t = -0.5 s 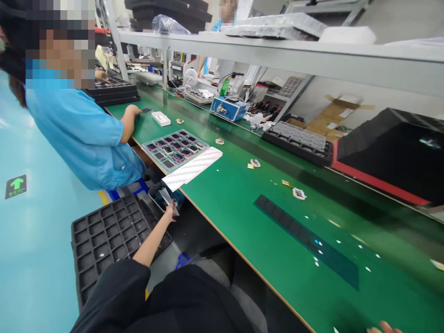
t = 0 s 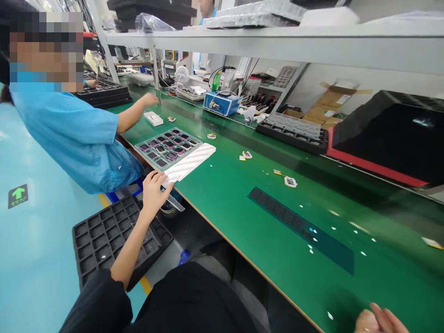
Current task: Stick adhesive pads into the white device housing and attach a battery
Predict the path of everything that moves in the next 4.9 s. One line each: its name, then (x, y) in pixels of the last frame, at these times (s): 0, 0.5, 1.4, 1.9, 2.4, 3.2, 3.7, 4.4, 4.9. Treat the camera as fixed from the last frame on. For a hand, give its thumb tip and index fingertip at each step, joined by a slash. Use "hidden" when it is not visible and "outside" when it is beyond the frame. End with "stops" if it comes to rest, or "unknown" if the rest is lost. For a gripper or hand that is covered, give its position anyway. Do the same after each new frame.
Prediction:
white device housing with wired battery: (290, 182) (290, 182) (290, 182) (290, 182) (290, 182) (300, 238) (292, 246) (289, 248) (291, 252)
metal tweezers: hidden outside (402, 315) (360, 231) (384, 234) (356, 267) (355, 280) (350, 285) (365, 282)
white printed adhesive pad sheet: (188, 164) (191, 161) (297, 253) (304, 241) (316, 237) stops
left hand: (170, 183)/(167, 177) (167, 165)/(168, 166) (254, 231)/(257, 222) (287, 223)/(298, 223) (277, 171)/(279, 169) (353, 246)/(338, 236) (325, 246)/(330, 242) (322, 247)/(329, 246) (327, 253)/(333, 253)

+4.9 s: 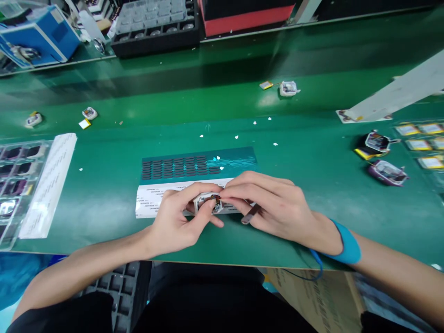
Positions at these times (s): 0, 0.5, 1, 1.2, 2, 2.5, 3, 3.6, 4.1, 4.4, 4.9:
white device housing with wired battery: (207, 203) (212, 210) (210, 211) (209, 206) (211, 200) (210, 204) (219, 207) (225, 216) (216, 208) stops
metal tweezers: (253, 212) (254, 220) (252, 223) (283, 142) (256, 214) (250, 216) (259, 203) (287, 158) (274, 146) (266, 157) (264, 156)
left hand: (217, 202)/(223, 193) (231, 209)/(223, 200) (231, 205)/(225, 204) (225, 204)/(221, 196) (217, 197)/(211, 191) (217, 205)/(212, 199) (221, 211)/(226, 204) (216, 215)/(220, 217) (213, 209)/(217, 210) (213, 209)/(216, 209) (212, 206)/(218, 207)
right hand: (232, 196)/(220, 199) (239, 198)/(225, 194) (236, 202)/(222, 197) (271, 137)/(263, 131) (246, 193)/(226, 191) (234, 208)/(221, 193) (222, 208)/(228, 209) (295, 138)/(256, 165) (255, 155)/(256, 160) (244, 163)/(247, 178) (241, 164)/(245, 174)

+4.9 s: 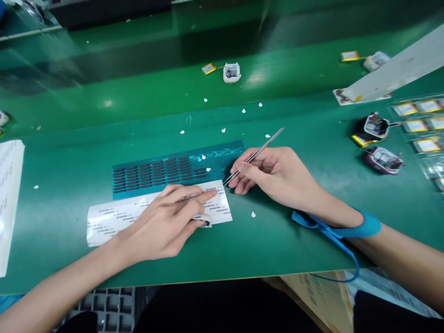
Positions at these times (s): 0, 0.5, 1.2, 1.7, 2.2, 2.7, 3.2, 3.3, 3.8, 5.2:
white device housing with wired battery: (203, 220) (202, 220) (200, 219) (203, 221) (199, 220) (166, 174) (189, 196) (190, 196) (140, 150) (202, 210)
metal tweezers: (254, 156) (249, 153) (247, 185) (245, 183) (243, 185) (227, 153) (237, 163) (237, 169) (258, 207) (229, 164)
left hand: (198, 218)/(205, 219) (200, 218)/(211, 213) (207, 236)/(213, 201) (208, 239)/(216, 203) (201, 226)/(213, 202) (163, 171)/(171, 171) (180, 194)/(192, 195) (180, 192)/(191, 193) (147, 161)/(155, 166) (186, 209)/(200, 202)
right hand: (228, 167)/(234, 178) (233, 156)/(235, 172) (217, 191)/(215, 210) (211, 200)/(214, 213) (207, 204)/(206, 215) (207, 163)/(205, 172) (213, 171)/(206, 172) (214, 172)/(204, 172) (228, 192)/(209, 193) (211, 166)/(200, 166)

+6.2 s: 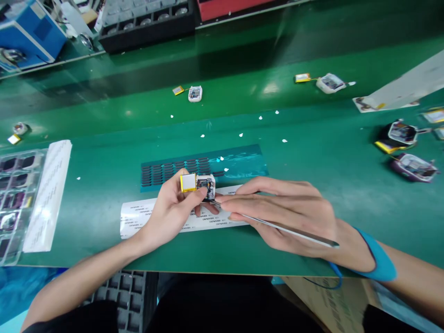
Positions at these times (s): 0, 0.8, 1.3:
metal tweezers: (274, 225) (270, 222) (281, 218)
left hand: (213, 186)/(194, 191) (219, 184)/(207, 184) (212, 181)/(202, 182)
right hand: (237, 208)/(224, 209) (233, 209)/(219, 207) (236, 205)/(219, 201)

